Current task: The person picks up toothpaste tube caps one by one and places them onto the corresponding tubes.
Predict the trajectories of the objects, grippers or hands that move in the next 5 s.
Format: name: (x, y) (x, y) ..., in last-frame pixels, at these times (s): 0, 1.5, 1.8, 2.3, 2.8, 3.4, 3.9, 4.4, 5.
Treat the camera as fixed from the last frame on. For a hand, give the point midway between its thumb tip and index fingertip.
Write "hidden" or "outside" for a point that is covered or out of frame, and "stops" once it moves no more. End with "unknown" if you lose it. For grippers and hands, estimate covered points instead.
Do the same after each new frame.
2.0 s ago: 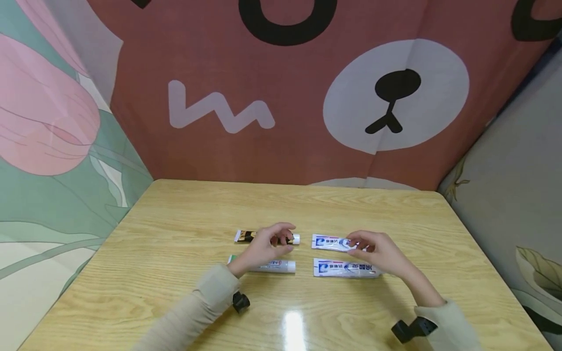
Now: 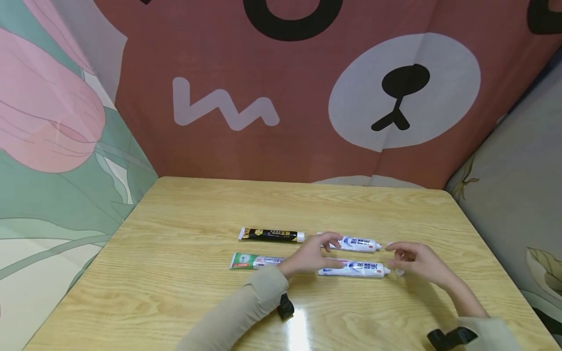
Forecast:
small white toothpaste cap: (400, 271) (400, 271) (400, 271) (398, 268) (396, 266) (396, 261) (398, 258) (399, 260) (397, 263)
left hand: (346, 252) (353, 264) (351, 266) (350, 269) (350, 271) (349, 273) (351, 269) (352, 265) (355, 266)
right hand: (390, 257) (395, 271) (396, 272) (396, 271) (394, 267) (395, 262) stops

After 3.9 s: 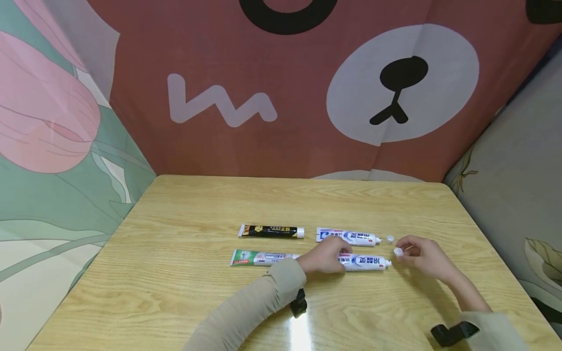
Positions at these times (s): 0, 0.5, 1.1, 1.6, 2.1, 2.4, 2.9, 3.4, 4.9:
left hand: (351, 264) (352, 259) (355, 260) (356, 260) (357, 259) (358, 260) stops

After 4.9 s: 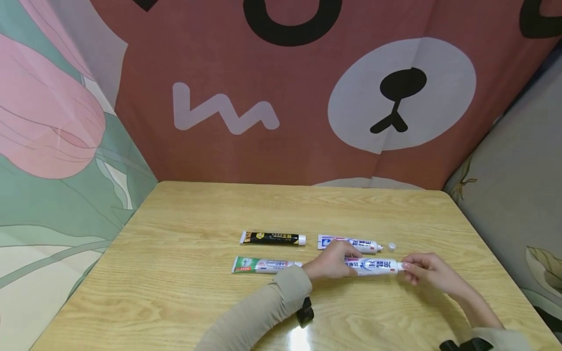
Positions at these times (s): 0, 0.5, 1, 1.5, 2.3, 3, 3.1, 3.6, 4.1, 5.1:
left hand: (364, 267) (364, 270) (359, 272) (360, 254) (356, 242) (352, 246) (353, 247) (353, 248) (355, 246) (361, 243)
right hand: (406, 269) (403, 271) (400, 273) (403, 265) (399, 247) (394, 249) (393, 248) (395, 248) (397, 247) (400, 241)

